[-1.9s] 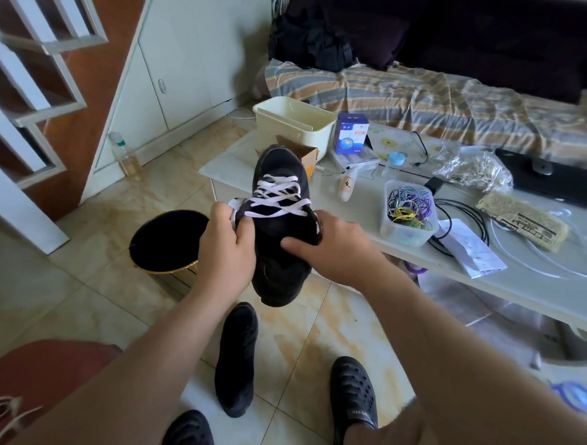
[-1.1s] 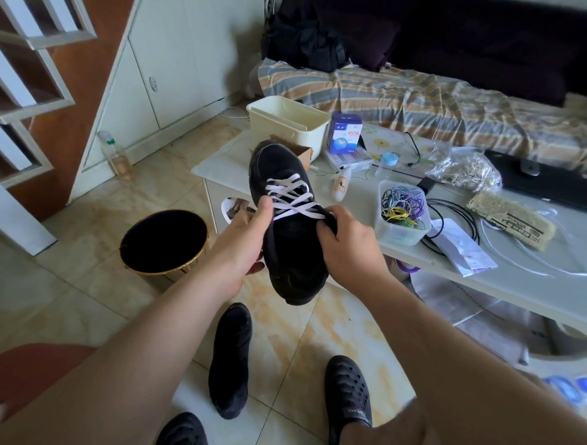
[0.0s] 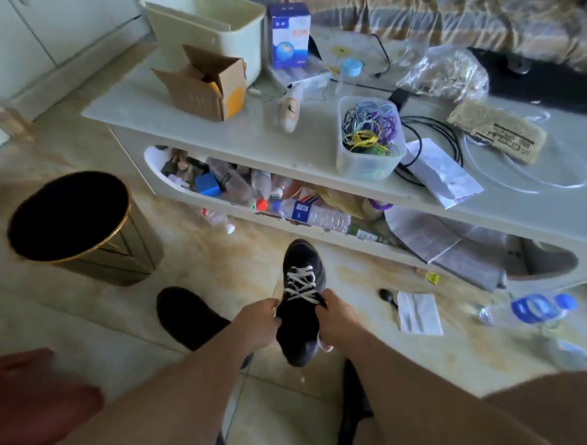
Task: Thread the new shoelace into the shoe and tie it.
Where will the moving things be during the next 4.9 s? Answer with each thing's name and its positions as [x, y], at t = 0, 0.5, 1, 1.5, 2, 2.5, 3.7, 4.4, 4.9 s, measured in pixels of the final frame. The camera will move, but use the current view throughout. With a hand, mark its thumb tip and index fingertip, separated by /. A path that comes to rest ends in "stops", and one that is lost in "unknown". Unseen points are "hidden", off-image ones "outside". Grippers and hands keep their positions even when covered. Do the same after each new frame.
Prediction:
black sneaker with white lacing: [301, 302] [306, 305] [306, 305] [304, 305] [304, 298] [300, 307] [298, 315] [304, 314] [304, 315]
white shoelace: [301, 285] [309, 294] [309, 295] [308, 296] [310, 291] [305, 301] [299, 312] [305, 305] [305, 306]
left hand: [278, 314]/[283, 305] [296, 289]/[286, 303] [300, 291]/[312, 286] [292, 291]/[298, 294] [298, 278]/[300, 274] [295, 285]/[301, 281] [288, 297]/[298, 294] [286, 291]/[290, 289] [294, 301]/[297, 298]
right hand: [323, 306]/[317, 303] [321, 315]/[321, 316] [317, 294]/[309, 286] [325, 298]/[324, 295] [327, 294]/[329, 293] [316, 291]/[316, 288] [311, 298]/[304, 294] [327, 296]/[323, 291] [317, 307]/[316, 302]

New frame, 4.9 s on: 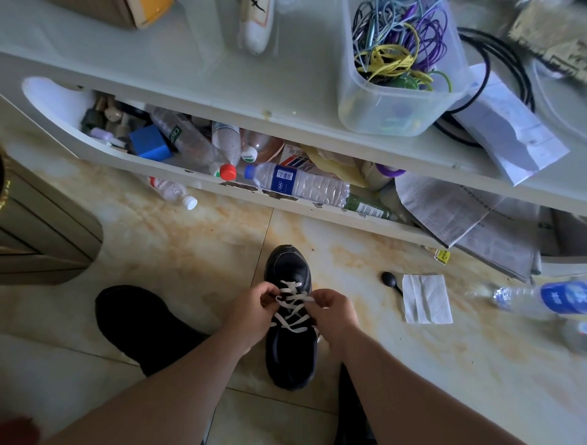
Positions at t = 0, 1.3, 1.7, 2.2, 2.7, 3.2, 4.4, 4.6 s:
black sneaker with white lacing: [290, 317] [283, 315] [282, 317] [278, 316] [278, 327] [279, 331] [279, 313] [281, 311]
white shoelace: [292, 306] [286, 305] [285, 303] [287, 304] [288, 312] [289, 324] [289, 305] [286, 298]
left hand: [278, 299]/[281, 297] [279, 290]/[279, 302] [274, 311]/[269, 319] [270, 302]/[278, 305] [280, 314]/[280, 314] [280, 306]/[275, 309] [269, 286]/[280, 283] [256, 293]/[269, 288]
right hand: [306, 305]/[305, 300] [305, 293]/[301, 310] [297, 311]/[287, 311] [302, 302]/[294, 301] [301, 302]/[286, 298] [296, 301]/[283, 300] [307, 303]/[305, 302] [309, 295]/[309, 299]

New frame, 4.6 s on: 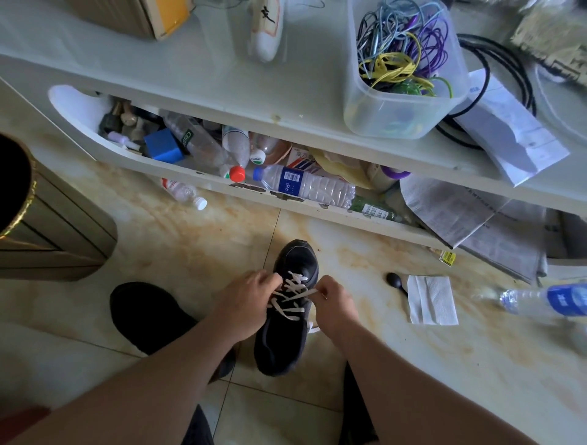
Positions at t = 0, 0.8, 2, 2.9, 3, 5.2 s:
black sneaker with white lacing: [287, 308] [290, 321] [280, 297] [287, 304] stops
white shoelace: [293, 296] [289, 310] [286, 283] [288, 292] stops
left hand: [263, 291]/[276, 286] [278, 279]/[267, 289] [269, 267]/[274, 283] [281, 301]/[280, 302] [276, 296]/[278, 300] [196, 299]/[204, 291]
right hand: [315, 293]/[314, 297] [308, 295]/[312, 283] [310, 292]/[305, 289] [304, 301]/[301, 307] [306, 297]/[304, 301] [372, 320]/[360, 311]

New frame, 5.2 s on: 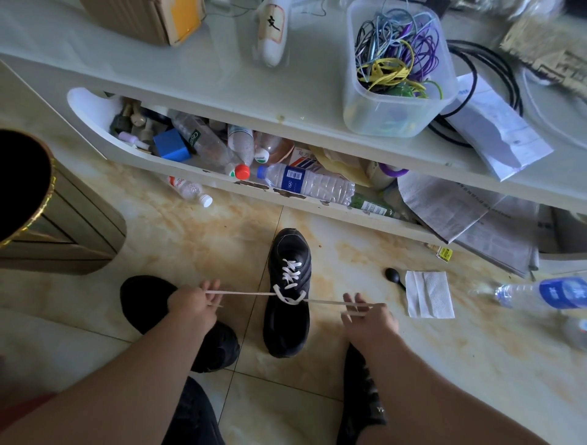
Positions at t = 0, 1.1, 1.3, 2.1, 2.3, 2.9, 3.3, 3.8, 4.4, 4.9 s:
black sneaker with white lacing: [288, 294] [292, 297] [287, 293] [289, 307] [284, 305] [285, 307] [288, 309] [283, 316] [283, 322] [282, 336]
white shoelace: [291, 286] [293, 280] [287, 279] [290, 287] [287, 286] [287, 288] [294, 297] [290, 305] [287, 312] [291, 321]
left hand: [202, 292]/[210, 284] [284, 294]/[275, 282] [266, 288]/[258, 267] [289, 298]/[275, 281] [270, 290]/[271, 278] [284, 304]/[277, 293] [284, 295]/[285, 297] [282, 298]/[284, 301] [278, 307]/[277, 307] [275, 314]/[283, 311]
right hand: [370, 312]/[359, 303] [298, 298]/[308, 288] [312, 297]/[314, 279] [297, 302]/[304, 293] [297, 298]/[298, 289] [294, 300]/[298, 286] [298, 305]/[298, 302] [292, 298]/[292, 300] [292, 315]/[286, 307] [300, 317]/[298, 327]

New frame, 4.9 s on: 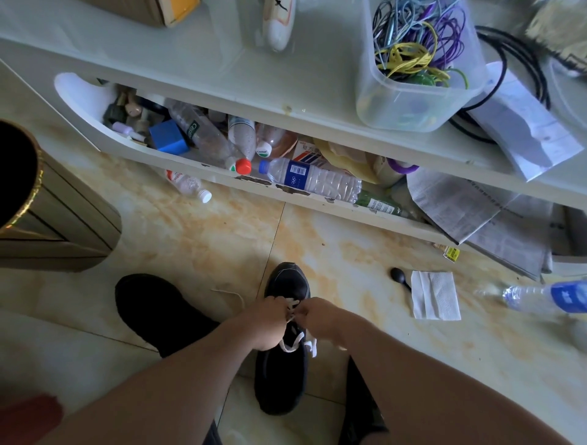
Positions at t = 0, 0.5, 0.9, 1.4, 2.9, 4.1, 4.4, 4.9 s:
black sneaker with white lacing: [283, 339] [291, 314] [292, 317] [284, 299] [282, 303] [286, 301] [283, 302] [291, 296]
white shoelace: [293, 323] [291, 303] [292, 308] [291, 293] [285, 294] [289, 280] [289, 278] [297, 283]
left hand: [276, 316]/[285, 312] [275, 305]/[279, 310] [283, 303]/[287, 307] [283, 277]/[288, 278] [282, 307]/[269, 302] [261, 314]/[267, 309] [274, 306]/[267, 304] [283, 284]/[276, 290]
right hand: [303, 319]/[301, 330] [306, 302]/[301, 307] [302, 308]/[296, 308] [309, 287]/[301, 281] [311, 305]/[303, 300] [310, 298]/[301, 288] [306, 298]/[299, 291] [311, 308]/[306, 283]

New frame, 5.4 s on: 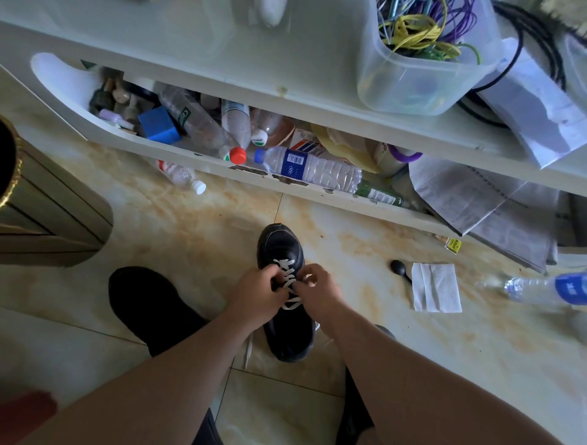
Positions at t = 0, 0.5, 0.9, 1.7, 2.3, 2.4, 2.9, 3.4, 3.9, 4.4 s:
black sneaker with white lacing: [285, 293] [286, 298] [285, 298] [290, 307] [281, 312] [281, 313] [281, 315] [281, 313] [281, 325] [280, 323]
white shoelace: [288, 284] [290, 289] [289, 289] [296, 295] [286, 301] [284, 302] [282, 306] [283, 300] [281, 315] [286, 301]
left hand: [283, 289]/[281, 286] [280, 290]/[279, 295] [262, 295]/[269, 289] [278, 291]/[283, 297] [272, 292]/[279, 299] [271, 286]/[278, 295] [266, 296]/[284, 294] [265, 297]/[282, 297] [263, 302]/[275, 302] [283, 312]/[280, 305]
right hand: [296, 281]/[294, 280] [299, 297]/[299, 297] [302, 290]/[302, 292] [302, 301]/[298, 299] [299, 302]/[296, 305] [293, 297]/[289, 298] [298, 302]/[286, 303] [295, 297]/[287, 298] [286, 322]/[279, 319] [300, 305]/[296, 313]

